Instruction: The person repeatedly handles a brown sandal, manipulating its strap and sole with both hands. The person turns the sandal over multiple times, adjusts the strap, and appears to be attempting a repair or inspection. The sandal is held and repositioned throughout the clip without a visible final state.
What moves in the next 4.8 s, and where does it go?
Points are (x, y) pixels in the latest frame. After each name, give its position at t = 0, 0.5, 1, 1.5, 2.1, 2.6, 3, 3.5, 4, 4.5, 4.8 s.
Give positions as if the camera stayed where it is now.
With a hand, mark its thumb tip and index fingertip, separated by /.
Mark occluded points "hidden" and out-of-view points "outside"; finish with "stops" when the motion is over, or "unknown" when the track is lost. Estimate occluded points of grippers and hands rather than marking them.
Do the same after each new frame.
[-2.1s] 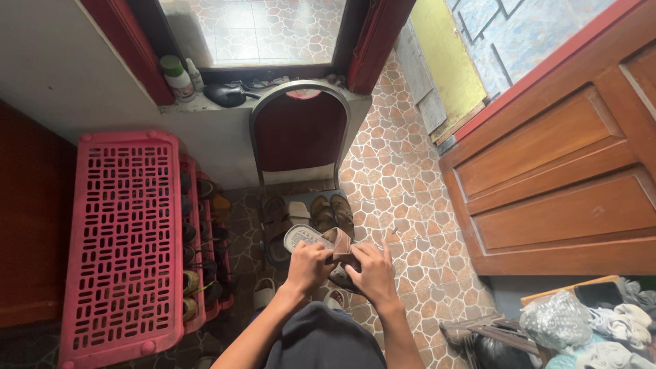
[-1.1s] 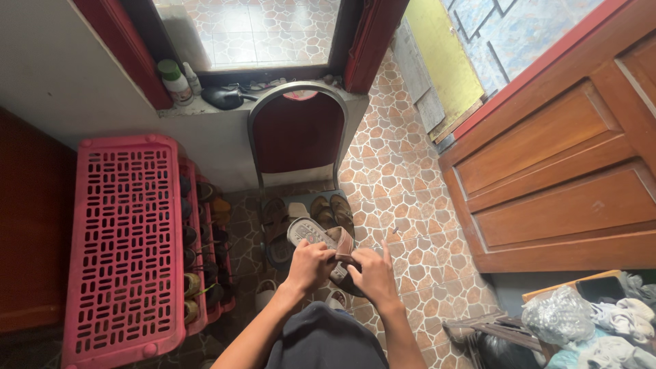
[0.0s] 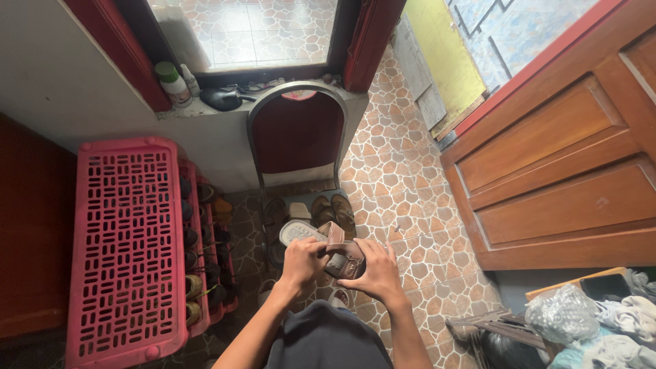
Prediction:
brown cross-strap sandal: (329, 252) (328, 252) (330, 257) (332, 260) (340, 257) (354, 270) (355, 272) (356, 272) (348, 269) (321, 252) (321, 253)
left hand: (327, 256)/(328, 246) (328, 258)/(327, 246) (328, 263)/(330, 256) (333, 268)/(332, 255) (340, 274)/(333, 235) (340, 300)/(349, 240) (342, 300)/(351, 242) (353, 284)/(348, 247) (346, 274)/(337, 266) (325, 246)/(313, 251) (324, 249)/(313, 253)
right hand: (340, 284)/(356, 239) (340, 283)/(350, 237) (337, 284)/(348, 247) (347, 269)/(352, 253) (347, 271)/(356, 259) (359, 279)/(360, 260) (363, 279)/(364, 261) (366, 283)/(365, 268) (365, 279)/(359, 267) (341, 273)/(350, 246) (332, 278)/(339, 254)

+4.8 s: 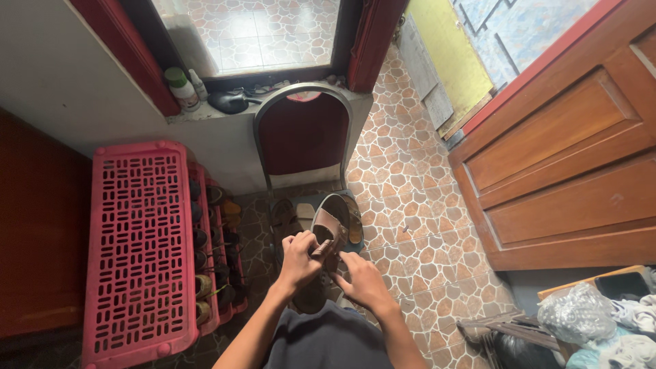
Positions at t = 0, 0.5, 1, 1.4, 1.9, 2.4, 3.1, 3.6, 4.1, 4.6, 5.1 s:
brown cross-strap sandal: (323, 251) (324, 251) (328, 252) (342, 248) (351, 256) (357, 258) (359, 261) (353, 262) (349, 261) stops
left hand: (326, 247)/(315, 251) (328, 247)/(316, 250) (332, 250)/(315, 247) (341, 266)/(325, 250) (339, 282)/(340, 260) (344, 287)/(343, 262) (339, 267)/(340, 245) (332, 267)/(337, 248) (332, 268)/(338, 249) (328, 263)/(336, 248) (337, 264)/(344, 252)
right hand: (334, 276)/(341, 252) (329, 275)/(339, 250) (337, 267)/(344, 249) (358, 264)/(354, 251) (377, 262)/(370, 250) (375, 261)/(371, 250) (369, 263)/(374, 251) (364, 270)/(367, 253) (361, 274)/(365, 255) (359, 274)/(363, 253) (365, 267)/(361, 258)

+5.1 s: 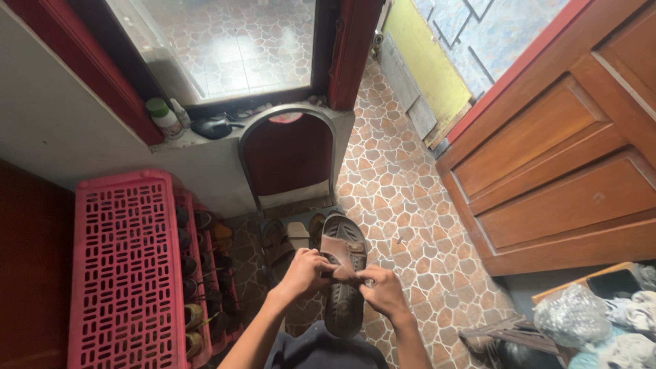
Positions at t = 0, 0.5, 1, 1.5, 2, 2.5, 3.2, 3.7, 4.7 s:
brown cross-strap sandal: (343, 274) (338, 267) (351, 275) (360, 281) (346, 279) (340, 272) (349, 273) (344, 267) (344, 262)
left hand: (332, 282)/(338, 269) (338, 271)/(342, 262) (349, 281)/(355, 270) (348, 289)/(350, 265) (332, 282)/(337, 265) (334, 273)/(338, 265) (337, 293)/(345, 263) (335, 291)/(339, 272) (324, 283)/(325, 258)
right hand: (359, 283)/(355, 275) (347, 287)/(354, 261) (356, 283)/(360, 271) (373, 282)/(375, 278) (360, 279)/(361, 275) (347, 278)/(359, 247) (360, 276)/(355, 261) (356, 274)/(347, 254) (356, 277)/(357, 250)

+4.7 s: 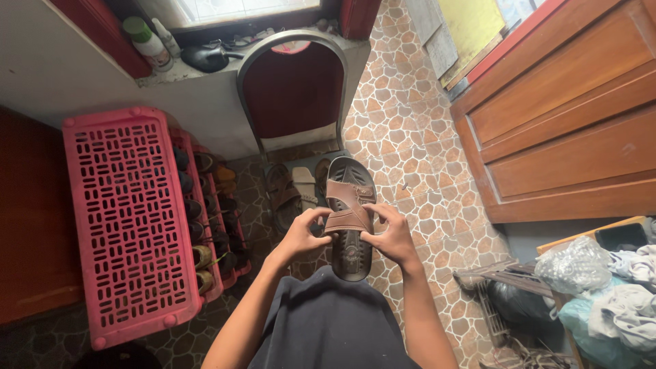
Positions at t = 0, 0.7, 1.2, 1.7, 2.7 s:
left hand: (329, 237)/(331, 213) (332, 214)/(329, 195) (336, 222)/(327, 223) (330, 215)/(323, 213) (332, 219)/(328, 213)
right hand: (363, 233)/(366, 205) (372, 230)/(366, 203) (372, 240)/(358, 202) (365, 235)/(355, 203) (361, 226)/(362, 219)

